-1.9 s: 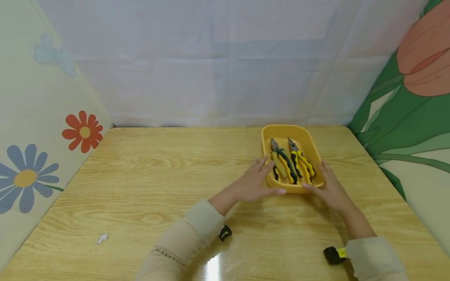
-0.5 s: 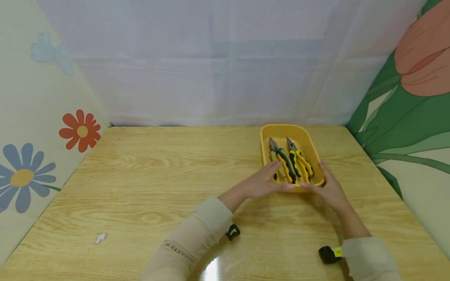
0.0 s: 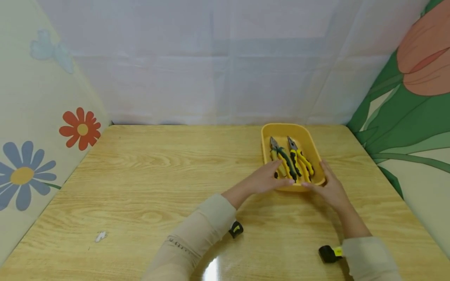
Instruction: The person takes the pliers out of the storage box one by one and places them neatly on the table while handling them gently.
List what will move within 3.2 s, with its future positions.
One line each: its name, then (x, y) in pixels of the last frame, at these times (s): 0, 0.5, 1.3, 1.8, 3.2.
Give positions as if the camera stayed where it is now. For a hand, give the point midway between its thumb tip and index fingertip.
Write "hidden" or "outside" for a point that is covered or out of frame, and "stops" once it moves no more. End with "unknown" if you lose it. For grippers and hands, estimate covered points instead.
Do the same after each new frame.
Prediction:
left hand: (291, 170) (291, 165) (291, 163) (293, 165) (289, 156)

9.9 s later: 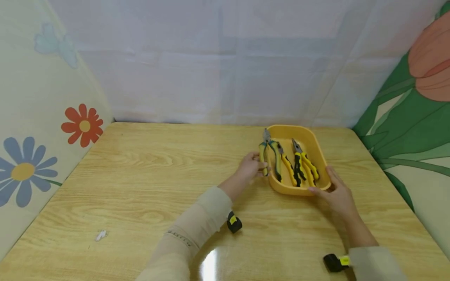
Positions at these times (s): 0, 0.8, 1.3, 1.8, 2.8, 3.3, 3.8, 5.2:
green and yellow handled pliers: (269, 148) (259, 150) (256, 154) (253, 157) (253, 160) stops
left hand: (268, 159) (257, 161) (255, 165) (252, 167) (251, 169) (252, 171) stops

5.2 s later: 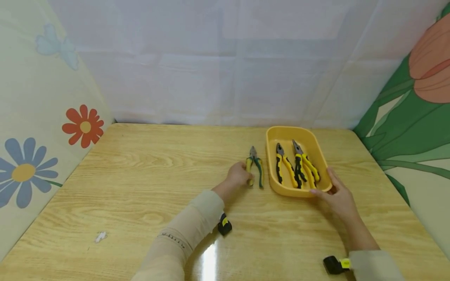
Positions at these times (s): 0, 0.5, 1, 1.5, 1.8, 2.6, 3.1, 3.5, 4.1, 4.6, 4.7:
left hand: (253, 174) (252, 176) (250, 176) (252, 173) (257, 171) (267, 160) (271, 156) (275, 156) (283, 157) (288, 157) (289, 158)

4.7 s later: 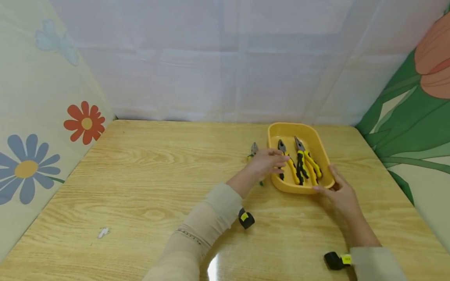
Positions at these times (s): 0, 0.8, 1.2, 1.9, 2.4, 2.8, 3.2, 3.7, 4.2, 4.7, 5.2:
left hand: (291, 155) (297, 156) (299, 157) (303, 160) (305, 161) (306, 162) (306, 162) (309, 163) (309, 164) (309, 163) (305, 161)

